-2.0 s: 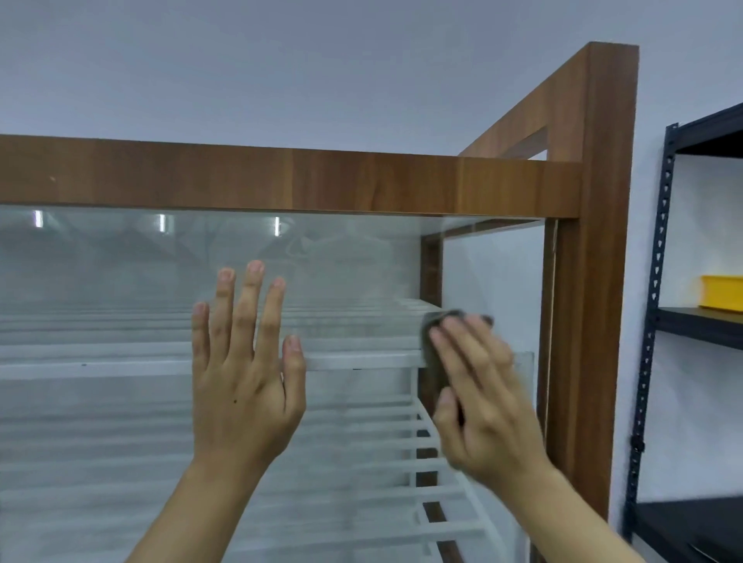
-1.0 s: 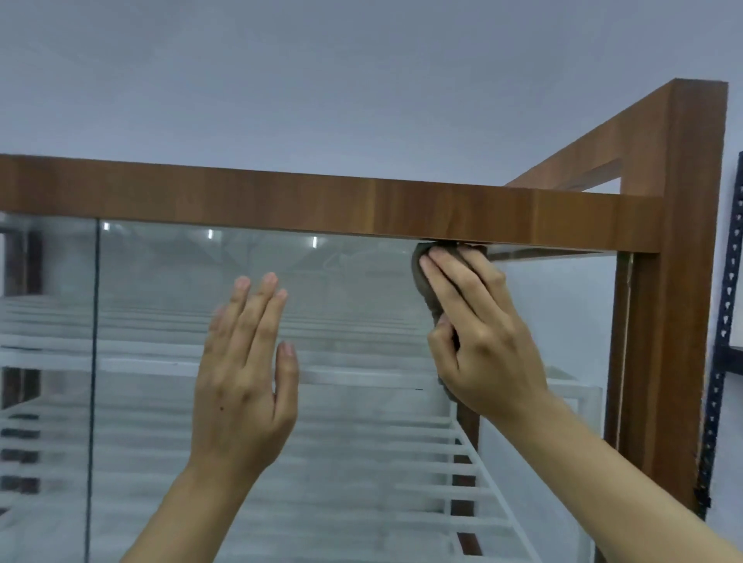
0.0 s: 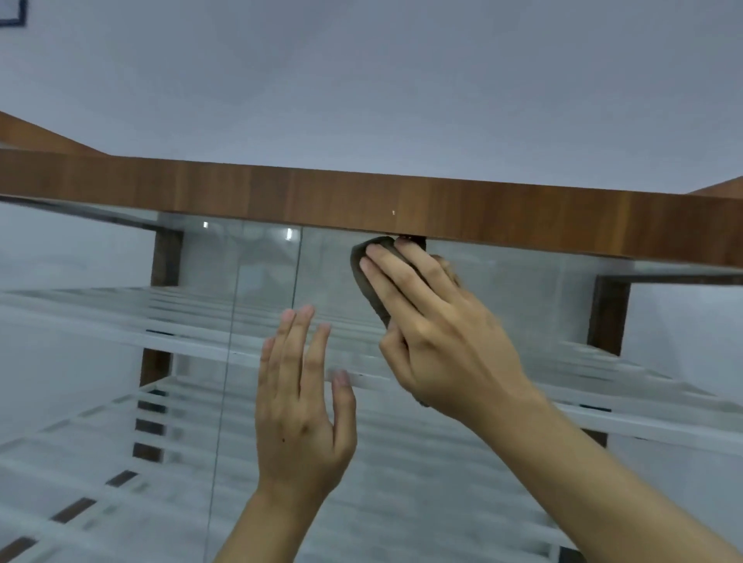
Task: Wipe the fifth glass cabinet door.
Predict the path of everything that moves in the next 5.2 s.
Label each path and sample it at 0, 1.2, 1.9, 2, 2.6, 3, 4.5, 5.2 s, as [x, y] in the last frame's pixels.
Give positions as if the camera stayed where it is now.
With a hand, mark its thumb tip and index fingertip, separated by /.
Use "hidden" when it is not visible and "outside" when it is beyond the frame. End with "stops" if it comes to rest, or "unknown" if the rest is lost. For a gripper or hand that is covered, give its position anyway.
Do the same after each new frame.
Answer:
dark grey cleaning cloth: [387, 288] outside outside outside outside outside outside outside
left hand: [338, 366]/[320, 319] [703, 496]/[696, 425] outside/[663, 508] outside/[637, 515] outside/[621, 509] outside/[615, 508] [500, 547]/[498, 488] [374, 521]/[372, 466]
right hand: [395, 312]/[380, 253] outside outside outside outside outside outside outside/[515, 525]

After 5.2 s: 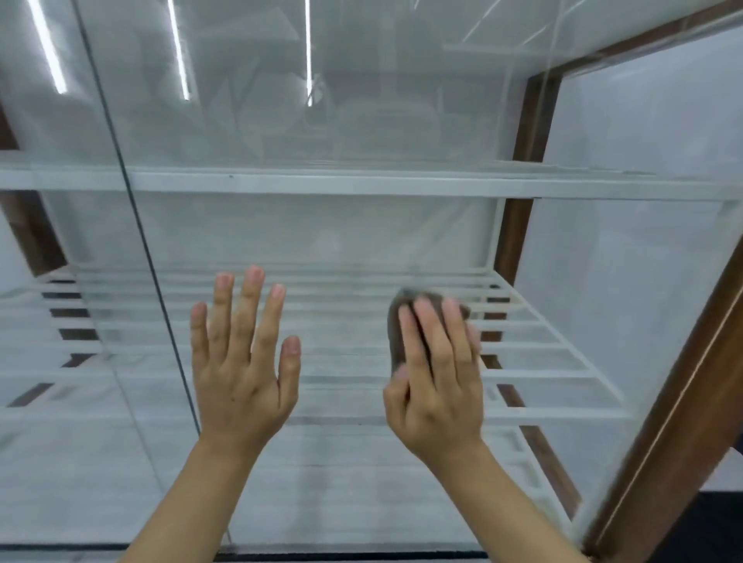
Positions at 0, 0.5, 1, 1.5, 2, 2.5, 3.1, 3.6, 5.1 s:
dark grey cleaning cloth: [416, 337] [415, 383] [449, 378] [415, 342] [340, 304] [268, 318] [292, 392] [253, 345] [127, 338]
left hand: [286, 330]/[269, 278] [290, 333]/[271, 281] [292, 334]/[272, 281] [211, 348]/[188, 294] [209, 341]/[175, 287] [209, 343]/[173, 291] [141, 344]/[89, 291] [147, 342]/[100, 284] [100, 347]/[61, 298]
right hand: [414, 360]/[420, 302] [409, 389]/[411, 341] [450, 378]/[471, 333] [416, 348]/[445, 303] [340, 310]/[370, 262] [270, 329]/[289, 273] [291, 393]/[295, 345] [256, 352]/[277, 302] [132, 348]/[137, 295]

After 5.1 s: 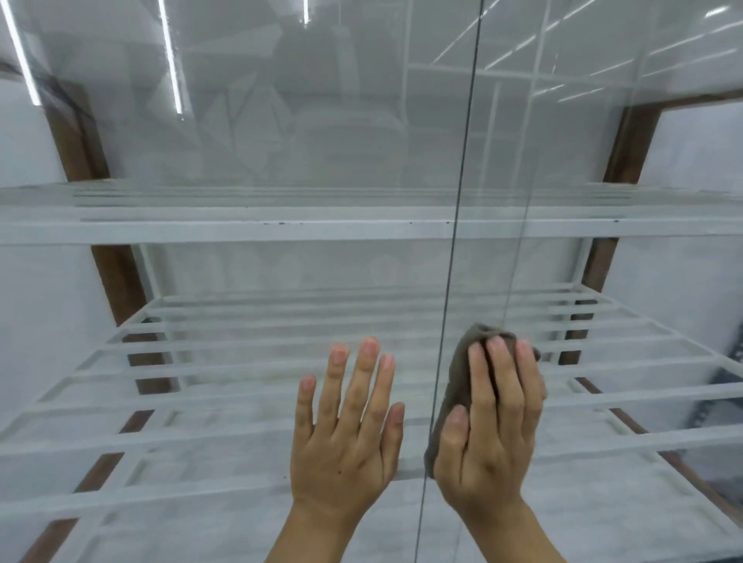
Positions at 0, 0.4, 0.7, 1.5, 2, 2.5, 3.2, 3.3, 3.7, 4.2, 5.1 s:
dark grey cleaning cloth: [469, 389] [482, 367] [477, 436] [438, 550] outside [453, 548] [438, 530] outside [426, 544] [480, 558] [541, 538]
left hand: [393, 399]/[381, 350] [393, 398]/[381, 349] [390, 397]/[380, 345] [374, 530]/[361, 497] [378, 541]/[364, 503] [379, 537]/[366, 505] [379, 538]/[365, 504] [378, 539]/[364, 504] [378, 537]/[361, 500] [402, 550]/[383, 499] [493, 524]/[487, 483]
right hand: [468, 399]/[476, 343] [475, 380]/[493, 324] [463, 446]/[464, 395] [432, 560]/[439, 524] outside/[443, 532] [455, 554]/[465, 513] [435, 547]/[449, 499] outside/[445, 544] [429, 555]/[435, 511] outside/[482, 528] [548, 549]/[552, 507]

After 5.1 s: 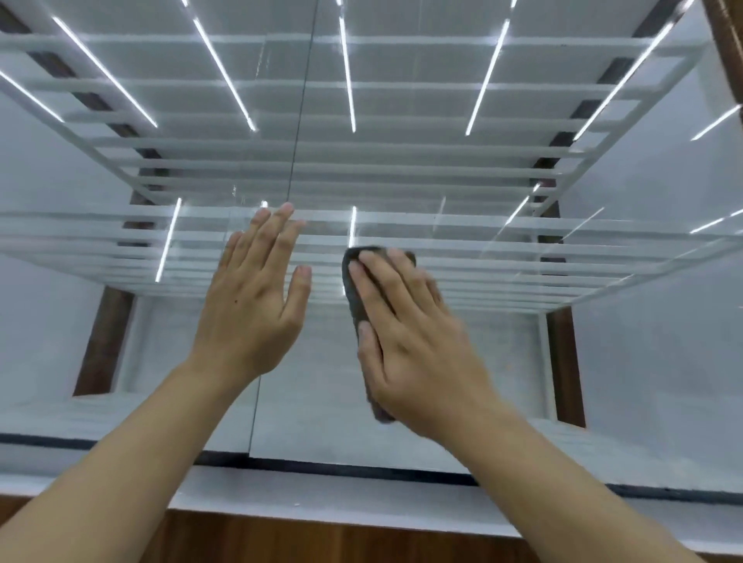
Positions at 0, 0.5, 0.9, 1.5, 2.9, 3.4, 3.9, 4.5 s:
dark grey cleaning cloth: [371, 323] [410, 354] [385, 312] [502, 361] [597, 374] [639, 345] [681, 315] [625, 257]
left hand: [300, 266]/[296, 216] [312, 262]/[299, 218] [326, 265]/[298, 212] [325, 266]/[298, 217] [419, 276]/[407, 224] [421, 278]/[408, 229] [516, 292]/[497, 241] [519, 293]/[498, 237]
right hand: [374, 323]/[375, 265] [408, 358]/[404, 295] [383, 308]/[390, 251] [498, 358]/[504, 297] [587, 371]/[569, 308] [636, 337]/[624, 277] [682, 310]/[677, 255] [629, 245]/[632, 200]

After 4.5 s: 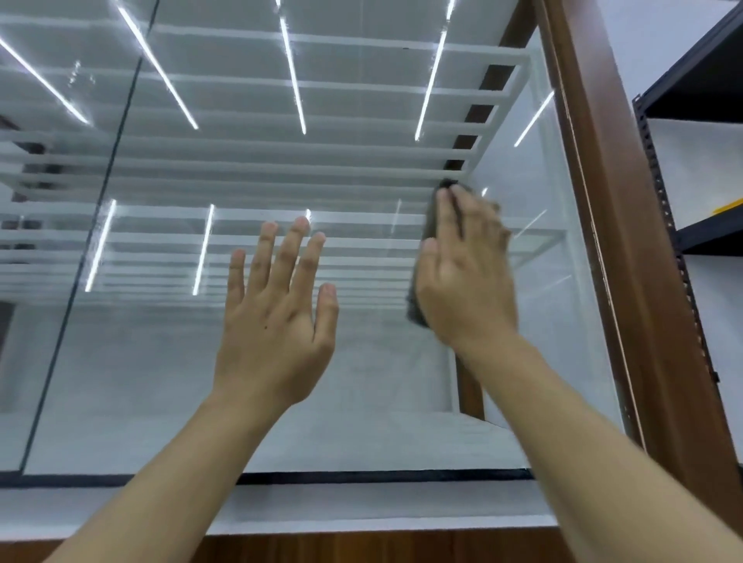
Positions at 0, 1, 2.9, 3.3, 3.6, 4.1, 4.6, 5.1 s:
dark grey cleaning cloth: [439, 250] [453, 298] [338, 479] [123, 480] [7, 489] outside outside [147, 491]
left hand: [324, 286]/[316, 231] [390, 309]/[376, 253] [225, 357]/[228, 298] [41, 376]/[56, 309] outside outside outside [102, 336]/[141, 431]
right hand: [432, 238]/[448, 196] [450, 298]/[449, 242] [355, 492]/[315, 464] [138, 504]/[95, 481] [14, 512]/outside outside outside [119, 463]/[124, 433]

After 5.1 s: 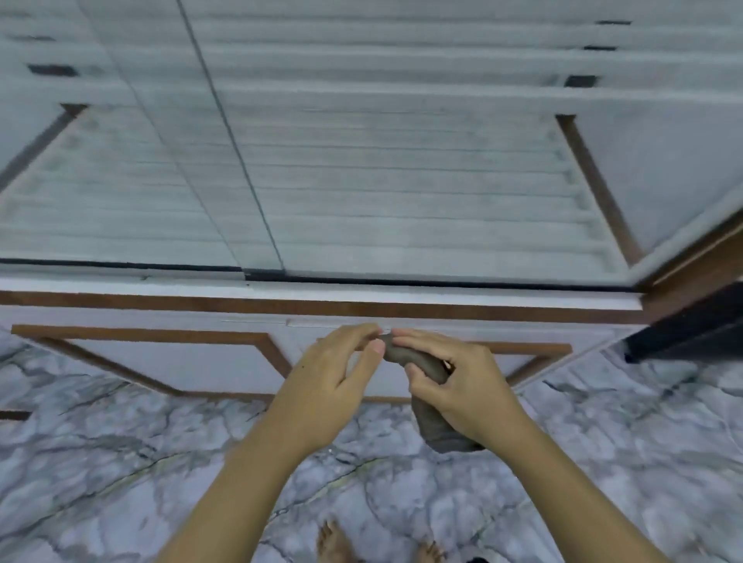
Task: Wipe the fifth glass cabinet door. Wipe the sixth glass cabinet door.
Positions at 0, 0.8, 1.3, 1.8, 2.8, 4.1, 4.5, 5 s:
dark grey cleaning cloth: [432, 392] outside outside outside hidden hidden outside hidden
left hand: [382, 338]/[386, 326] outside outside outside unknown
right hand: [408, 371]/[388, 339] outside outside outside unknown

